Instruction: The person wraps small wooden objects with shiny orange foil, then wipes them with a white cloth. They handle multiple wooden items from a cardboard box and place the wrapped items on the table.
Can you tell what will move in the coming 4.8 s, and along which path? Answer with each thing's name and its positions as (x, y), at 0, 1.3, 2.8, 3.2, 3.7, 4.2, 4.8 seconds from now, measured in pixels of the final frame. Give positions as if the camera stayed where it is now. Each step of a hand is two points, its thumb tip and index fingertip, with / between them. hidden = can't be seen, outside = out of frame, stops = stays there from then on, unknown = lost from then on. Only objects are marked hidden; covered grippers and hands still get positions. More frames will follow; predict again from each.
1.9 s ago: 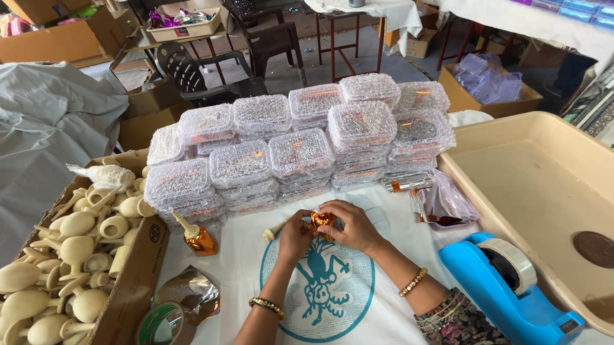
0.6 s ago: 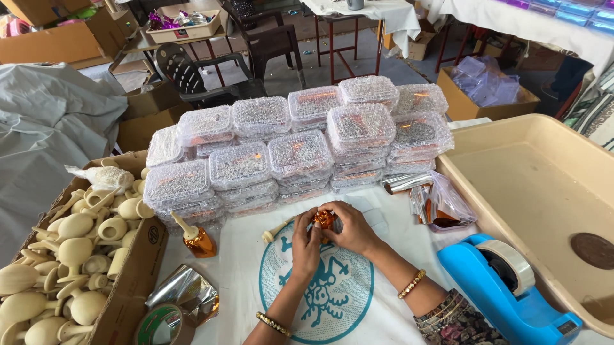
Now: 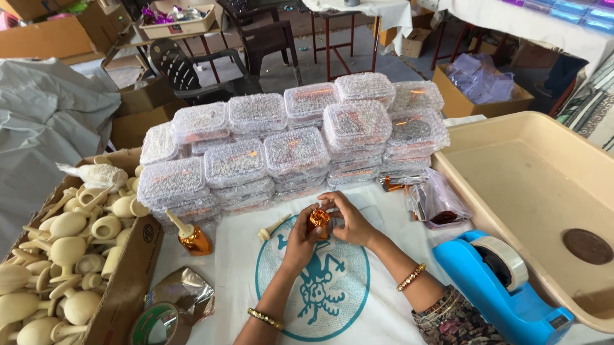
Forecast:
pointed wooden stopper: (270, 230) (270, 230) (318, 222) (321, 214) (319, 209) (306, 205) (306, 210)
left hand: (322, 229)/(317, 206) (326, 227)/(324, 207) (324, 229)/(318, 205) (324, 230)/(324, 210) (323, 228)/(323, 209) (309, 226)/(310, 205) (311, 231)/(305, 201)
right hand: (335, 228)/(319, 198) (331, 203)/(318, 192) (315, 207)/(316, 204) (319, 207)/(292, 192) (315, 214)/(315, 206) (335, 222)/(325, 203) (330, 231)/(316, 198)

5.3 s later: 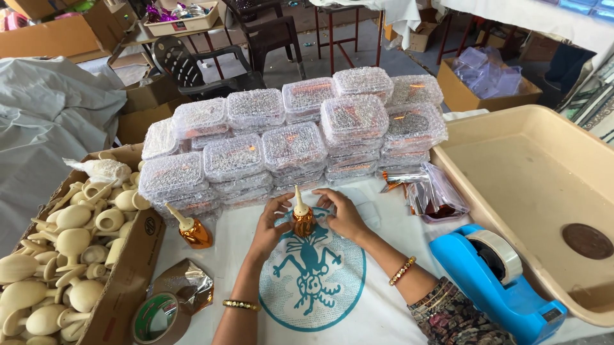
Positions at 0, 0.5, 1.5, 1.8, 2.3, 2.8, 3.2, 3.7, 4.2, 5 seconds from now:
wooden pot wrapped in orange foil: (303, 223) (302, 223) (292, 221) (266, 207) (246, 191) (218, 182) (211, 185) (208, 200) (221, 216) (225, 233)
pointed wooden stopper: (300, 204) (299, 203) (282, 200) (258, 183) (229, 165) (188, 155) (182, 160) (191, 179) (210, 201) (207, 207)
left hand: (295, 226)/(293, 197) (306, 207)/(297, 192) (286, 197)/(283, 191) (262, 182)/(254, 178) (231, 154)/(231, 143) (186, 146)/(181, 127) (177, 147)/(171, 130) (187, 167)/(179, 158) (212, 194)/(201, 191) (211, 192)/(214, 193)
right hand: (330, 218)/(313, 192) (326, 222)/(310, 197) (333, 216)/(319, 192) (331, 218)/(317, 202) (332, 220)/(318, 209) (330, 221)/(317, 211) (331, 221)/(319, 213) (327, 222)/(314, 214) stops

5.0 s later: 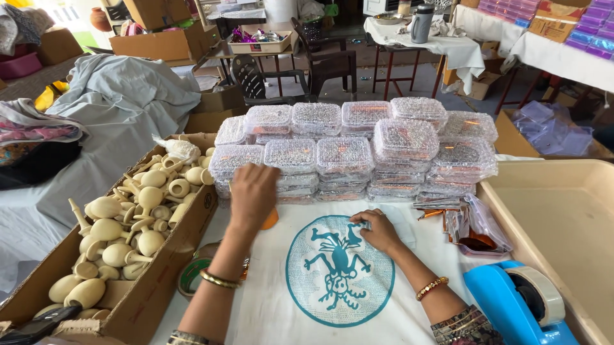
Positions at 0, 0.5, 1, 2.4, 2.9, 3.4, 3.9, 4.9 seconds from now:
bare round wooden pot: hidden hidden hidden hidden hidden (130, 169) (313, 255) (318, 254)
left hand: (275, 174)/(277, 175) (349, 265)/(351, 239) (347, 267)/(351, 241) (151, 325)/(147, 276) (149, 211)/(151, 188) (129, 184)/(119, 167) (274, 216)/(271, 203) (120, 165)/(108, 154)
right hand: (361, 232)/(351, 222) (363, 230)/(354, 227) (364, 232)/(355, 229) (257, 273)/(244, 273) (265, 264)/(256, 263) (329, 238)/(320, 231) (306, 267)/(301, 242) (309, 267)/(305, 245)

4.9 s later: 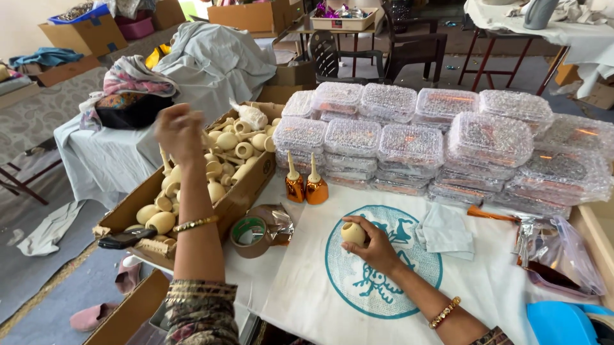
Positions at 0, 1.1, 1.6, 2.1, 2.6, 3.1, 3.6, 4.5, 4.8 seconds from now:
bare round wooden pot: (352, 235) (381, 202) (389, 211) (394, 214) (393, 212) (390, 210) (397, 218) (397, 212) (398, 221)
small white cloth: (446, 231) (427, 227) (392, 205) (401, 208) (401, 211) (400, 212) (403, 224) (402, 225) (408, 227)
left hand: (195, 118)/(187, 107) (384, 202)/(380, 191) (391, 215)/(387, 205) (391, 219)/(393, 203) (386, 213)/(389, 205) (385, 211)/(388, 204) (396, 227)/(397, 211) (393, 219)/(396, 204) (397, 233)/(398, 209)
right hand: (341, 245)/(342, 223) (405, 238)/(406, 208) (389, 206)/(386, 192) (409, 204)/(397, 193) (406, 204)/(398, 193) (406, 205)/(403, 193) (415, 206)/(401, 198) (418, 205)/(403, 195) (420, 206)/(401, 203)

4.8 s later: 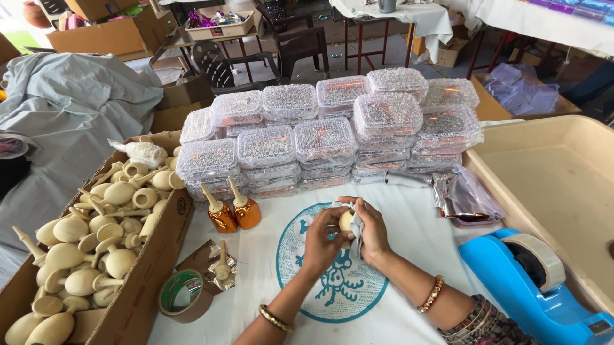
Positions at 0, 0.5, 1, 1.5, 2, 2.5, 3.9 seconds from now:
bare round wooden pot: (346, 221) (344, 221) (341, 220) (342, 222) (324, 224) (328, 216) (334, 218)
small white cloth: (356, 221) (353, 226) (350, 226) (350, 227) (336, 222) (343, 217) (348, 215)
left hand: (349, 234)/(343, 209) (346, 232)/(340, 211) (347, 235)/(337, 211) (345, 235)/(341, 207) (342, 230)/(332, 207) (332, 222)/(326, 200) (330, 214)/(330, 201)
right hand: (362, 200)/(342, 201) (359, 199)/(340, 199) (358, 202)/(340, 199) (354, 206)/(339, 200) (340, 222)/(338, 204) (338, 217)/(334, 206) (341, 221)/(340, 202)

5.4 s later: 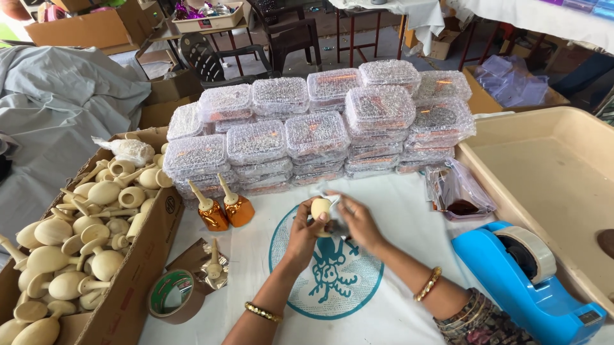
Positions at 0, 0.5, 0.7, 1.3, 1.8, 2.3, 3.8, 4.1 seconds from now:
bare round wooden pot: (320, 209) (327, 209) (317, 206) (298, 204) (305, 205) (307, 206) (315, 208) (314, 208)
small white cloth: (334, 206) (337, 207) (342, 180) (356, 185) (356, 185) (356, 185) (356, 185) (344, 194)
orange and silver foil sheet: (399, 182) (399, 182) (399, 182) (325, 205) (426, 176) (436, 186) stops
left hand: (323, 211)/(320, 200) (324, 210)/(331, 202) (309, 204)/(321, 200) (289, 202)/(297, 199) (297, 203)/(306, 202) (299, 202)/(307, 201) (311, 206)/(312, 197) (309, 206)/(311, 197)
right hand: (337, 205)/(329, 190) (344, 200)/(330, 188) (343, 200)/(339, 181) (345, 219)/(334, 211) (437, 188)/(441, 184) (455, 184)/(446, 171) (363, 180)/(363, 162) (352, 203)/(353, 196)

